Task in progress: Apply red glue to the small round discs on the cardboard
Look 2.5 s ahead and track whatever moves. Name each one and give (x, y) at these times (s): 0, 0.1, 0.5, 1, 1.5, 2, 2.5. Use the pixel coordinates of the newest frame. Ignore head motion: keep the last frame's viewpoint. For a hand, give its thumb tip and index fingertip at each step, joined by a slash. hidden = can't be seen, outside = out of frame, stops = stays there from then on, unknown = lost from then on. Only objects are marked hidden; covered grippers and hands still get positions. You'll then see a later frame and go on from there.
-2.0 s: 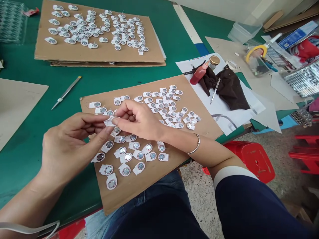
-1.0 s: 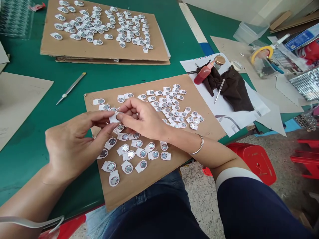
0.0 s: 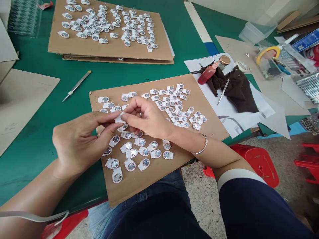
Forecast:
left hand: (117, 122)/(118, 113) (118, 122)/(118, 114) (119, 122)/(119, 114) (120, 122)/(119, 113) (120, 120)/(123, 117) (120, 120)/(124, 121) (117, 121)/(125, 121)
right hand: (116, 120)/(127, 114) (116, 120)/(128, 115) (119, 118)/(129, 115) (123, 117)/(126, 115) (121, 123)/(119, 120) (121, 125)/(120, 122) (122, 123)/(122, 120)

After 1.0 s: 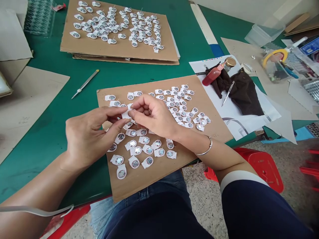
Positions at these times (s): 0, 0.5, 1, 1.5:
left hand: (127, 119)/(126, 110) (126, 117)/(129, 115) (127, 117)/(130, 118) (123, 118)/(131, 119)
right hand: (130, 114)/(133, 112) (128, 120)/(126, 117) (128, 121)/(127, 119) (129, 119)/(129, 117)

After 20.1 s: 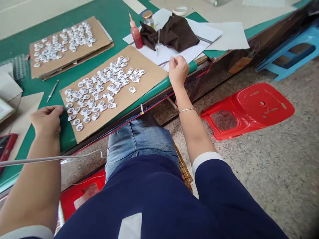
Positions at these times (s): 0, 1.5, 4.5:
left hand: (65, 110)/(63, 111) (59, 115)/(61, 115) (26, 124)/(32, 121)
right hand: (172, 57)/(173, 65) (172, 69)/(174, 70) (152, 70)/(156, 72)

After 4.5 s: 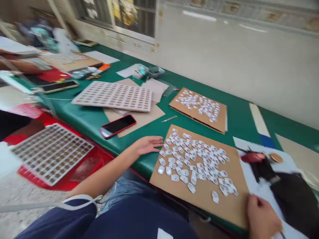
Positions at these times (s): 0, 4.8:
white plastic grid tray: (115, 96) (198, 103)
left hand: (160, 140)/(162, 139) (157, 112)/(160, 112)
right hand: (251, 196)/(252, 199) (227, 113)/(230, 114)

